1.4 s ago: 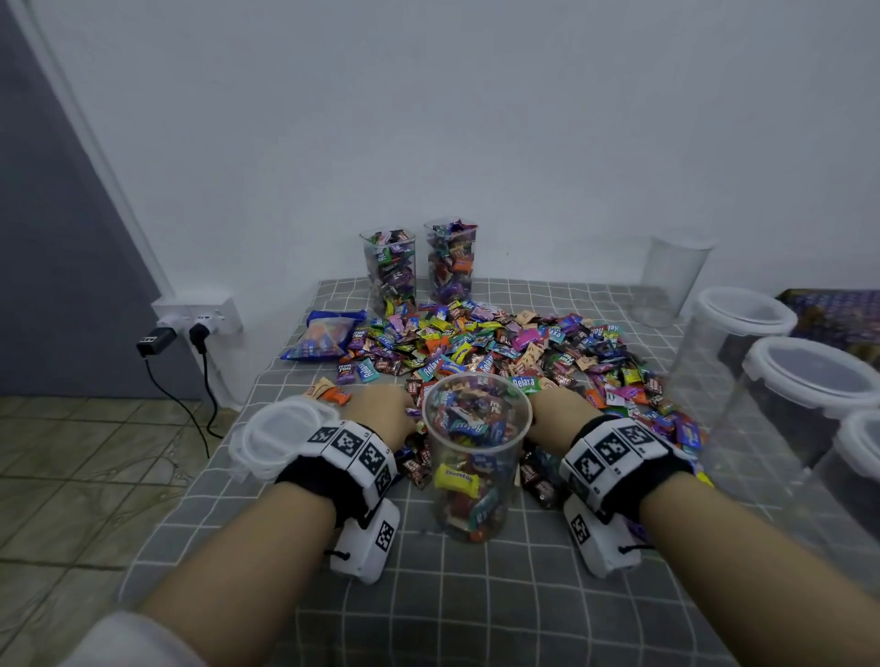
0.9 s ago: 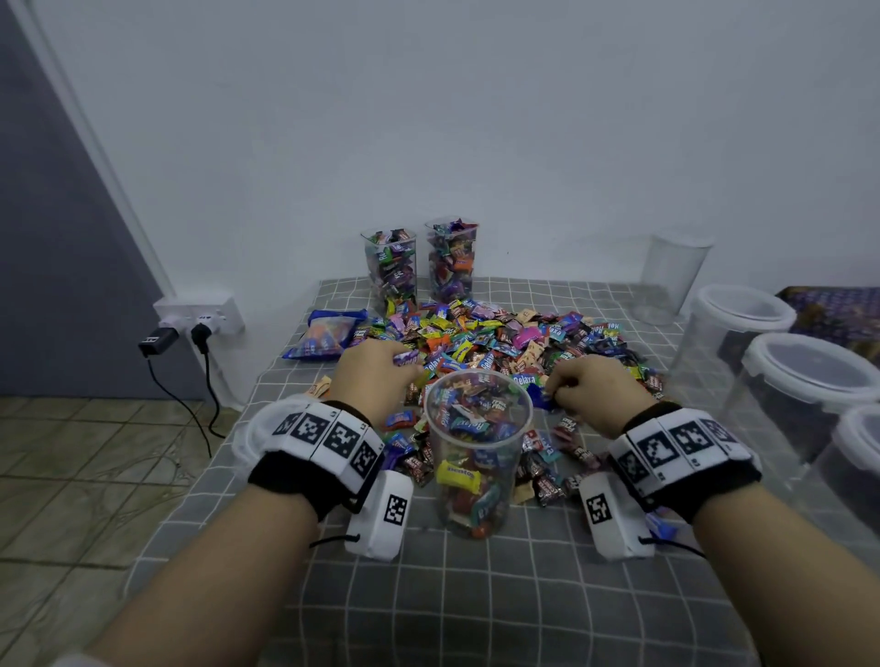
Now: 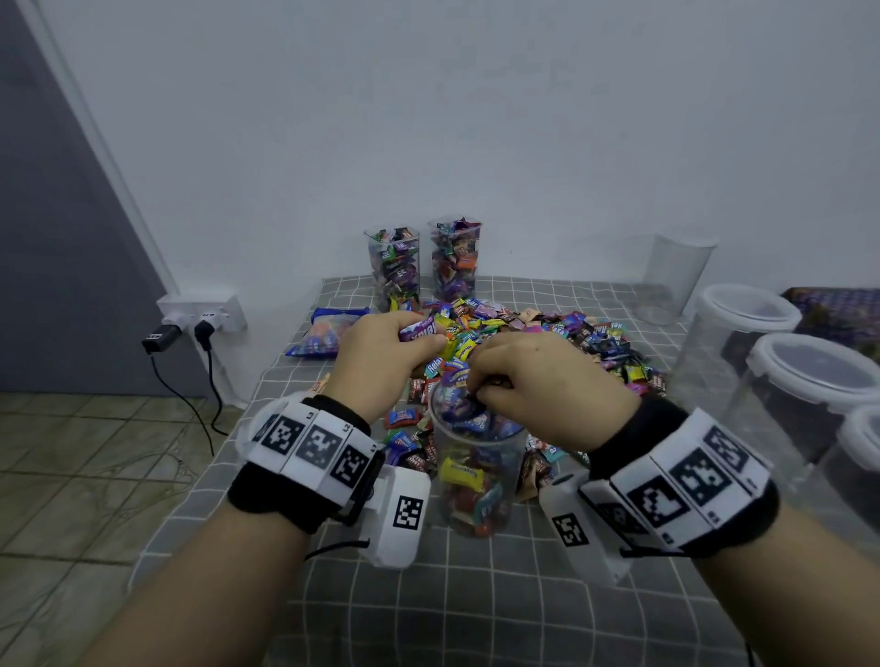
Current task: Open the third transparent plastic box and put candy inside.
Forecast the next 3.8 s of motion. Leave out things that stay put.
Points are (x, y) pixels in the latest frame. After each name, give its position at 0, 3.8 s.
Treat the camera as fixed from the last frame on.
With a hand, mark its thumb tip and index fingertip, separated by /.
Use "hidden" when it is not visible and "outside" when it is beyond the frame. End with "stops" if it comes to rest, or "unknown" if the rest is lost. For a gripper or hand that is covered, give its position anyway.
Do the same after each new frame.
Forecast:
left hand: (446, 334)/(449, 329) (425, 429)/(420, 422)
right hand: (480, 380)/(462, 389) (520, 449)/(508, 433)

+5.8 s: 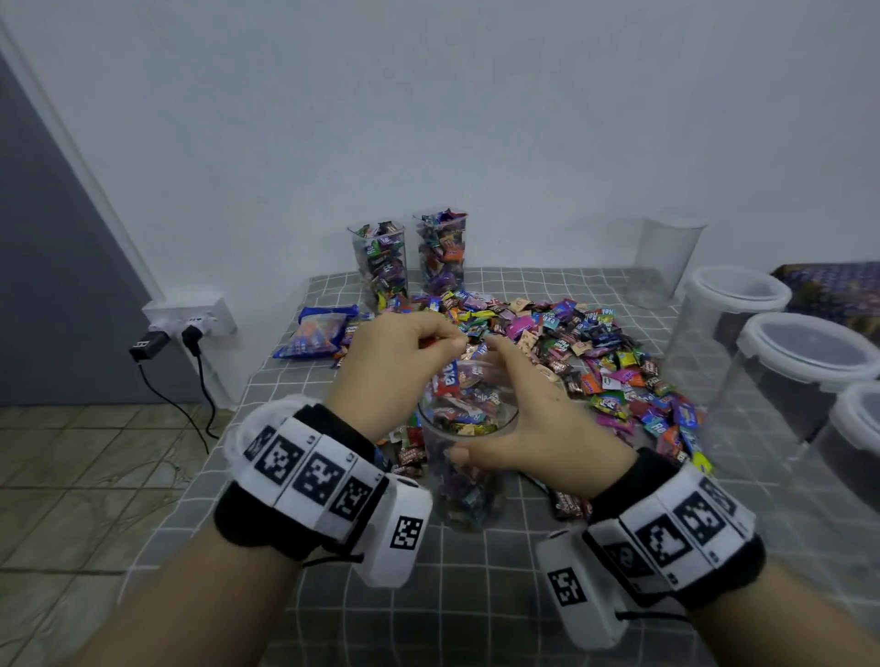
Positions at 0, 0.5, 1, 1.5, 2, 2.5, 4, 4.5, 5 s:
handful of candies with red and blue wrapper: (451, 373) (465, 425) (465, 425) (465, 425) (465, 425) (465, 425) hidden hidden hidden
handful of mixed wrapped candies: hidden hidden hidden (545, 461) (529, 452) (529, 436) (474, 398) hidden hidden
handful of candies with orange wrapper: hidden hidden hidden hidden (398, 450) (403, 440) (396, 332) (461, 338) (473, 421)
left hand: (461, 336)/(468, 341) (488, 359)/(497, 357) (403, 356)/(402, 329) (371, 492)/(389, 404) (378, 451)/(401, 432) (382, 441)/(385, 449) (408, 337)/(420, 338) (454, 347)/(464, 337) (471, 361)/(484, 349)
right hand: (442, 458)/(479, 329) (452, 458)/(475, 356) (498, 487)/(493, 368) (569, 508)/(540, 412) (538, 473)/(521, 429) (543, 436)/(534, 433) (458, 367)/(450, 353) (455, 458)/(478, 371) (461, 460)/(479, 374)

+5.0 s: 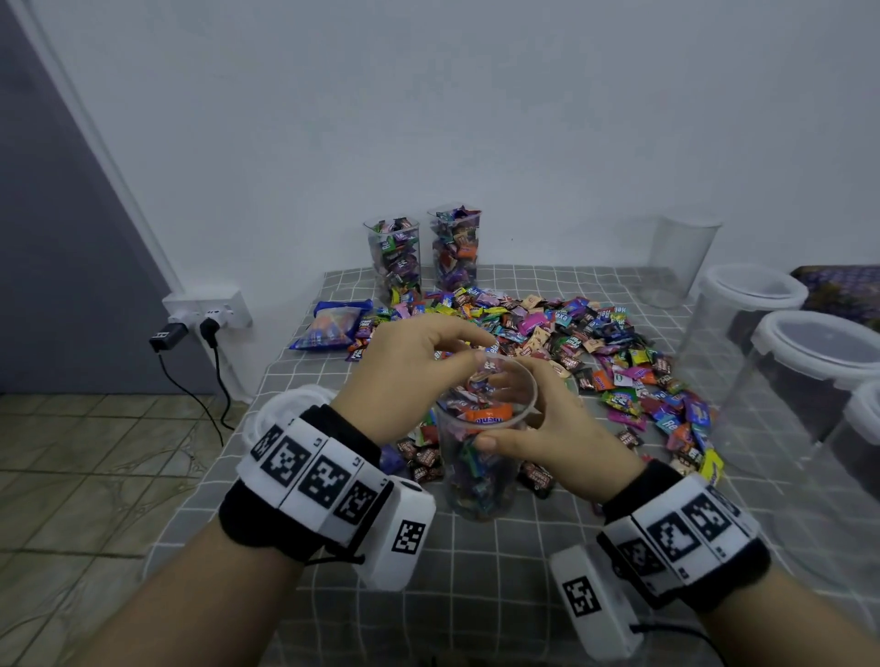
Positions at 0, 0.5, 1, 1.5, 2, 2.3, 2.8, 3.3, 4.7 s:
handful of candies with dark wrappers: hidden hidden (546, 452) (545, 434) (531, 443) (533, 440) (536, 419) (550, 340) hidden
handful of candies with white and purple wrapper: hidden hidden hidden (418, 429) (433, 442) (430, 433) (426, 419) (420, 406) (475, 391)
left hand: (487, 350)/(500, 338) (407, 388)/(416, 392) (403, 454)/(398, 463) (423, 458)/(414, 410) (429, 451)/(422, 440) (431, 440)/(418, 437) (417, 426)/(416, 430) (407, 405)/(417, 410) (479, 354)/(488, 345)
right hand: (476, 446)/(494, 364) (573, 453)/(604, 475) (558, 457)/(569, 469) (539, 462)/(534, 392) (531, 461)/(519, 428) (530, 445)/(522, 432) (534, 418)/(526, 417) (540, 346)/(541, 340) (476, 444)/(490, 356)

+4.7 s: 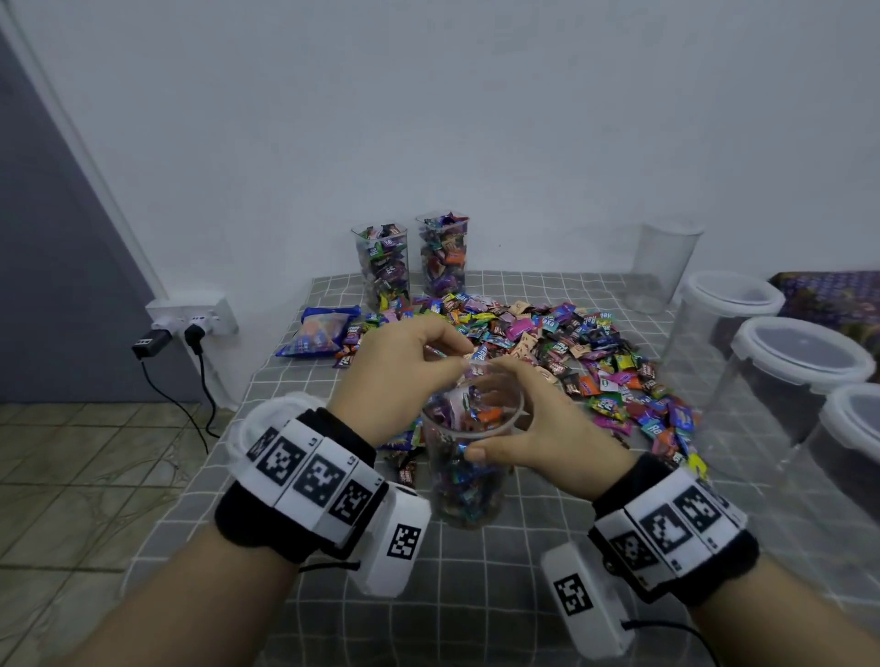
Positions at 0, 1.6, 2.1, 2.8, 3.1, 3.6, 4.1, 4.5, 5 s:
handful of candies with white and purple wrapper: (461, 399) (457, 416) (457, 416) (457, 416) (457, 416) hidden hidden hidden hidden
handful of candies with pink and tan wrappers: hidden hidden hidden (499, 364) (510, 326) (468, 376) (471, 412) hidden hidden
handful of candies with red and green wrappers: hidden hidden hidden (417, 378) (417, 363) (422, 322) (450, 344) (477, 390) (477, 399)
left hand: (465, 361)/(474, 352) (427, 400)/(423, 398) (425, 392)/(417, 399) (429, 381)/(422, 382) (433, 361)/(424, 362) (438, 325)/(441, 316) (464, 353)/(468, 337) (474, 376)/(496, 367) (436, 334)/(458, 331)
right hand: (462, 451)/(477, 363) (468, 413)/(453, 390) (472, 396)/(475, 405) (506, 362)/(489, 358) (519, 327)/(497, 318) (448, 372)/(447, 332) (466, 453)/(473, 371) (464, 455)/(471, 375) (485, 481)/(469, 397)

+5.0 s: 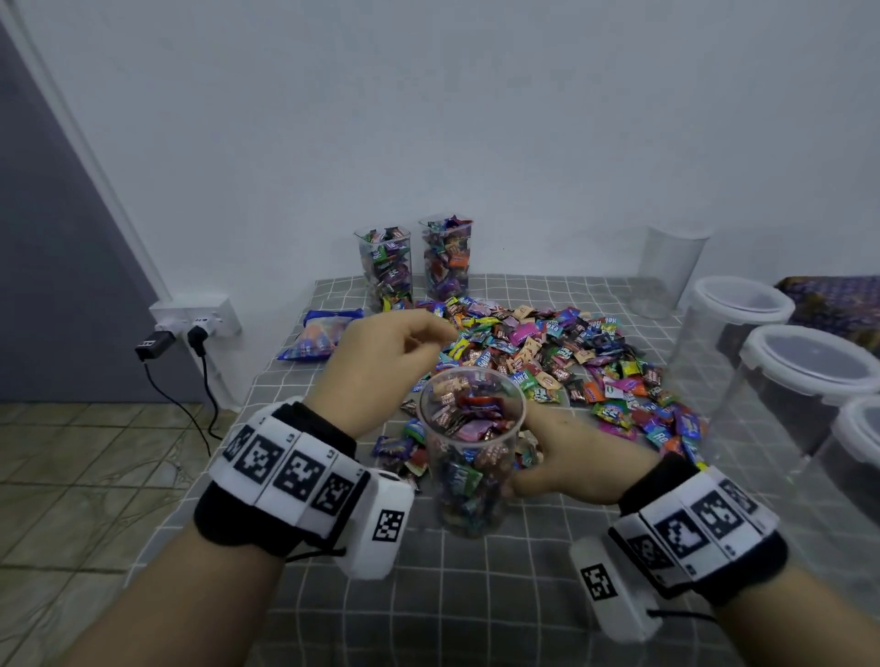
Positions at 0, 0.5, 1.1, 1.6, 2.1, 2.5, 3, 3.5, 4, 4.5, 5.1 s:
handful of candies with green wrapper: hidden hidden hidden hidden hidden (531, 409) (531, 351) (473, 371) (453, 428) stops
handful of candies with red and green wrappers: hidden hidden hidden hidden hidden (410, 419) (402, 369) (403, 349) (402, 340) (462, 361) (503, 415)
left hand: (439, 342)/(462, 338) (399, 481)/(423, 406) (423, 496)/(428, 455) (420, 439)/(420, 441) (420, 438)/(424, 434) (414, 426)/(414, 419) (412, 389)/(406, 376) (419, 371)/(405, 359) (425, 355)/(412, 342) (484, 377)/(479, 359) (488, 401)/(512, 406)
right hand: (488, 492)/(472, 404) (502, 488)/(492, 402) (495, 475)/(494, 438) (499, 432)/(502, 431) (506, 421)/(505, 424) (515, 408)/(505, 407) (522, 359)/(508, 340) (466, 381)/(448, 361) (484, 374)/(484, 321) (463, 455)/(476, 363) (468, 456)/(473, 375)

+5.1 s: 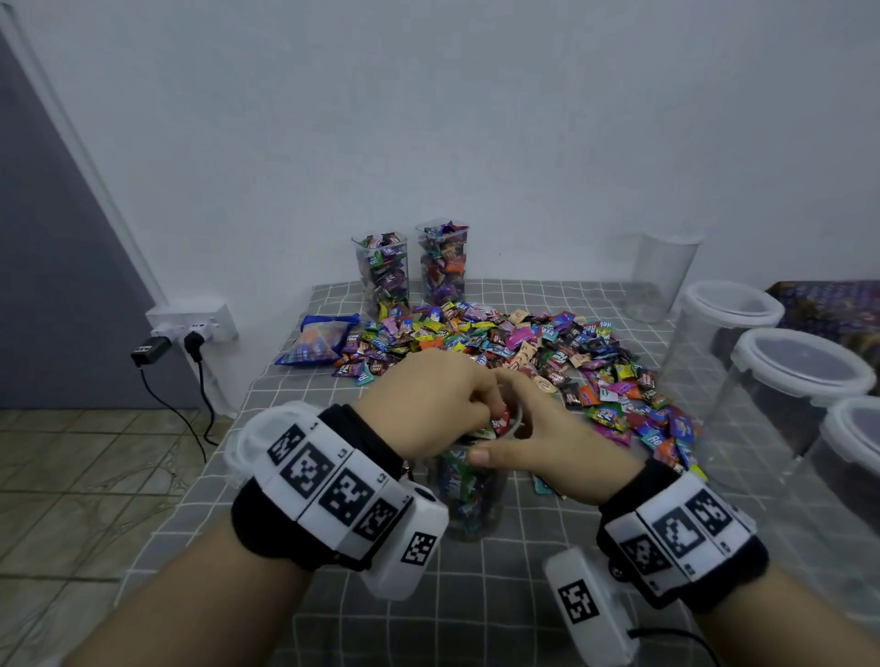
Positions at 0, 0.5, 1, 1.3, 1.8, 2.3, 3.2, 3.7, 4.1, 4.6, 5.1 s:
handful of candies with green and tan wrappers: hidden (544, 475) (537, 465) hidden hidden hidden hidden (527, 416) (511, 331) (462, 383) (476, 412)
handful of candies with brown and orange wrappers: (392, 457) (392, 457) (405, 447) (410, 441) (409, 438) (408, 436) (405, 424) (402, 383) (404, 355) (401, 351) (440, 336)
left hand: (482, 404)/(506, 409) (417, 360)/(437, 345) (400, 496)/(402, 431) (419, 472)/(423, 417) (412, 464)/(418, 446) (402, 446)/(407, 441) (405, 425)/(403, 432) (404, 390)/(411, 382) (406, 363)/(417, 341) (405, 361)/(423, 347) (451, 343)/(472, 330)
right hand: (464, 458)/(468, 378) (520, 460)/(511, 352) (543, 482)/(525, 434) (502, 450)/(486, 415) (504, 467)/(494, 448) (498, 456)/(497, 446) (504, 443)/(501, 455) (519, 420)/(514, 419) (509, 335)/(511, 339) (441, 389)/(442, 366) (460, 459)/(467, 365)

